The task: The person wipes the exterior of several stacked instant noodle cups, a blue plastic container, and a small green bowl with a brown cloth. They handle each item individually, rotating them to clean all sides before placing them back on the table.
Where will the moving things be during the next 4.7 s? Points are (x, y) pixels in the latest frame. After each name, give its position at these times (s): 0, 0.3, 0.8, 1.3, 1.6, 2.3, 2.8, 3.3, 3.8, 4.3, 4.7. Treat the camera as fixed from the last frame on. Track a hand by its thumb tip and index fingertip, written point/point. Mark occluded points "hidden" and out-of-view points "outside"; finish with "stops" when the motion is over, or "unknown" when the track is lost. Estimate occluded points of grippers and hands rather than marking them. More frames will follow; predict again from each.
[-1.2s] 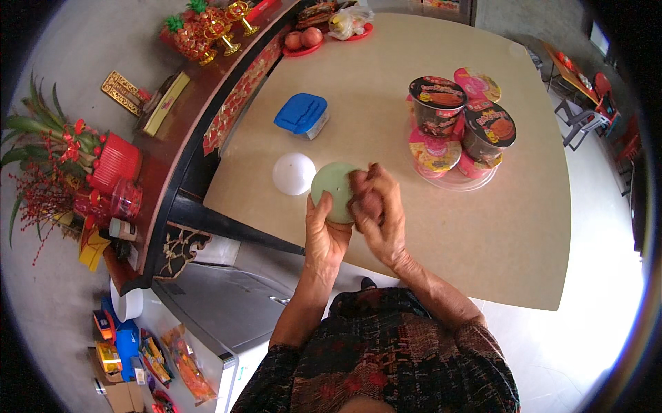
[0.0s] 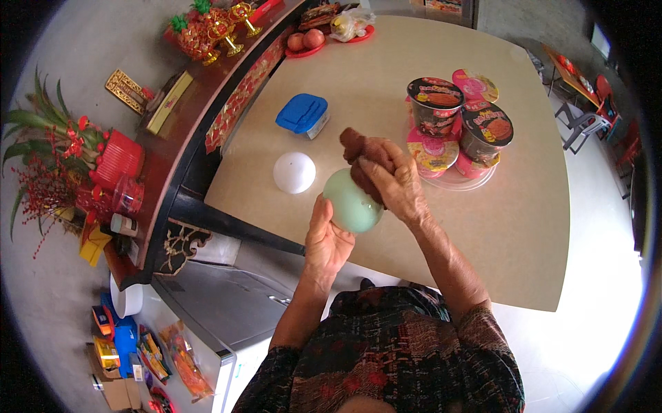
green bowl: (352, 200) (345, 202) (306, 186) (294, 171) (299, 169) (296, 110) (302, 107) (266, 100) (249, 100) stops
plastic container with blue lid: (303, 115) (303, 115) (303, 115) (303, 115) (303, 115) (303, 115) (315, 106) (281, 101) (266, 102) (255, 113) (255, 113)
brown cloth: (365, 161) (386, 199) (390, 183) (385, 191) (382, 194) (384, 196) (381, 199) (383, 201) (380, 200) (354, 217) (351, 219)
left hand: (316, 202)/(336, 182) (307, 193)/(329, 178) (327, 200)/(285, 173) (309, 174)/(272, 156) (314, 187)/(283, 158) (315, 124)/(275, 101) (322, 126)/(279, 95) (285, 115)/(245, 100) (270, 107)/(231, 105) (367, 135)/(367, 132) (411, 174)/(405, 165)
right hand: (363, 166)/(360, 151) (386, 184)/(380, 167) (386, 182)/(389, 168) (380, 192)/(386, 175) (377, 196)/(382, 179) (379, 203)/(383, 184) (376, 207)/(381, 187) (376, 208)/(382, 189) (372, 208)/(377, 187) (355, 227)/(351, 210) (351, 228)/(349, 214)

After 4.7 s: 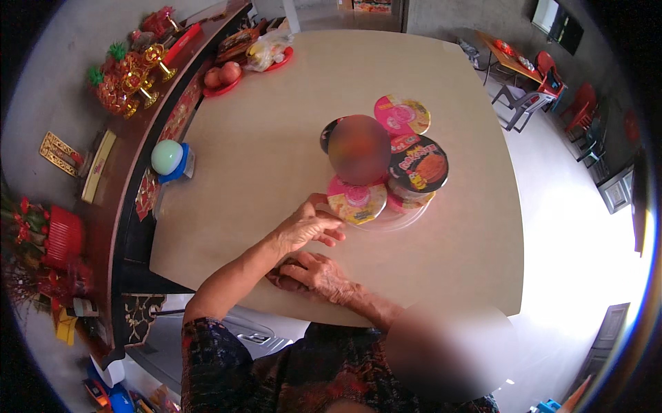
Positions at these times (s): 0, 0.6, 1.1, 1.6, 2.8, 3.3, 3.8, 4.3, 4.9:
brown cloth: (288, 277) (443, 205) (358, 165) (287, 132) (340, 170) (430, 114) (258, 191) (180, 229) (237, 275)
tray of stacked instant noodle cups: (385, 165) (377, 162) (285, 152) (224, 135) (218, 130) stops
left hand: (341, 220)/(334, 207) (328, 198)/(322, 206) (263, 192)/(260, 202) (215, 181)/(217, 182) (227, 213)/(216, 207) (240, 268)/(215, 256) (246, 262)/(219, 253) (253, 260)/(206, 256) (138, 295)/(116, 317)
right hand: (290, 285)/(284, 272) (442, 183)/(435, 176) (353, 156)/(347, 148) (284, 127)/(285, 115) (348, 181)/(335, 164) (426, 121)/(433, 104) (267, 208)/(255, 182) (192, 238)/(175, 228) (255, 283)/(235, 281)

